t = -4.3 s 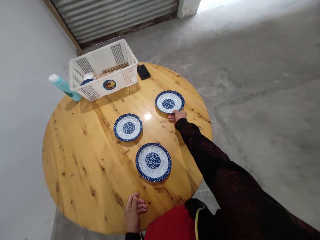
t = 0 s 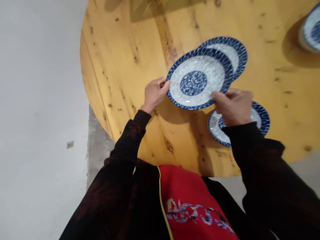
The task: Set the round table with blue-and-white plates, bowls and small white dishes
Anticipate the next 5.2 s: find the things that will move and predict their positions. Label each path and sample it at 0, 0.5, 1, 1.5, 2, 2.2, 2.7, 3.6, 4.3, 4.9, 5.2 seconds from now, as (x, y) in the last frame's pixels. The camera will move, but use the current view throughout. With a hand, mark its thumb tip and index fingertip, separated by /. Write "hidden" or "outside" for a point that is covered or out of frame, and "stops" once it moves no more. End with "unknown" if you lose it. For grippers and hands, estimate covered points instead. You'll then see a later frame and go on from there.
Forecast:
blue-and-white plate: (198, 79) (154, 121) (152, 116) (148, 111) (145, 110) (144, 110) stops
left hand: (169, 81)/(164, 92) (135, 116)/(130, 123) (134, 110)/(132, 117) (132, 104)/(131, 111) (128, 103)/(125, 110) (127, 103)/(124, 111) unknown
right hand: (212, 94)/(215, 103) (163, 132)/(169, 141) (160, 127)/(165, 136) (156, 122)/(160, 132) (152, 121)/(156, 130) (152, 123)/(156, 132) (158, 138)/(159, 142) (188, 188)/(186, 187) (139, 161)/(141, 161) (148, 138)/(150, 138) (147, 123)/(150, 123)

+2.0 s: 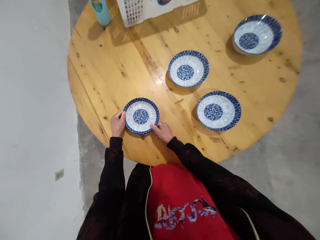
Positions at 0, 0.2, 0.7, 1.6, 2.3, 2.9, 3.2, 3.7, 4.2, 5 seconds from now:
right hand: (150, 125)/(156, 132) (151, 127)/(157, 135) (159, 140)/(161, 144) (201, 183)/(199, 183) (147, 168)/(149, 168) (151, 141)/(152, 142) (147, 127)/(149, 128) (144, 125)/(145, 127) (152, 127)/(153, 129) (179, 91)/(179, 95)

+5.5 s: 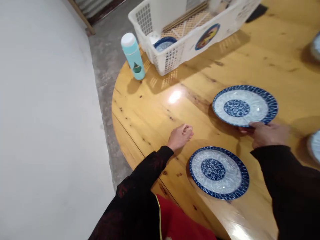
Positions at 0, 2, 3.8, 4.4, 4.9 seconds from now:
blue-and-white plate: (218, 173) (218, 173) (218, 173) (218, 173) (214, 164)
blue-and-white plate: (243, 107) hidden hidden (148, 107) (152, 105)

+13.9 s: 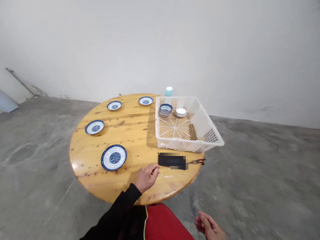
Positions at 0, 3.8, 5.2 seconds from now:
stack of blue-and-white bowls: (166, 109) (103, 198) (118, 126)
left hand: (157, 169)/(160, 172) (99, 205)/(103, 195) (119, 130)/(119, 131)
right hand: (200, 213)/(199, 214) (111, 197)/(112, 188) (120, 131)/(122, 130)

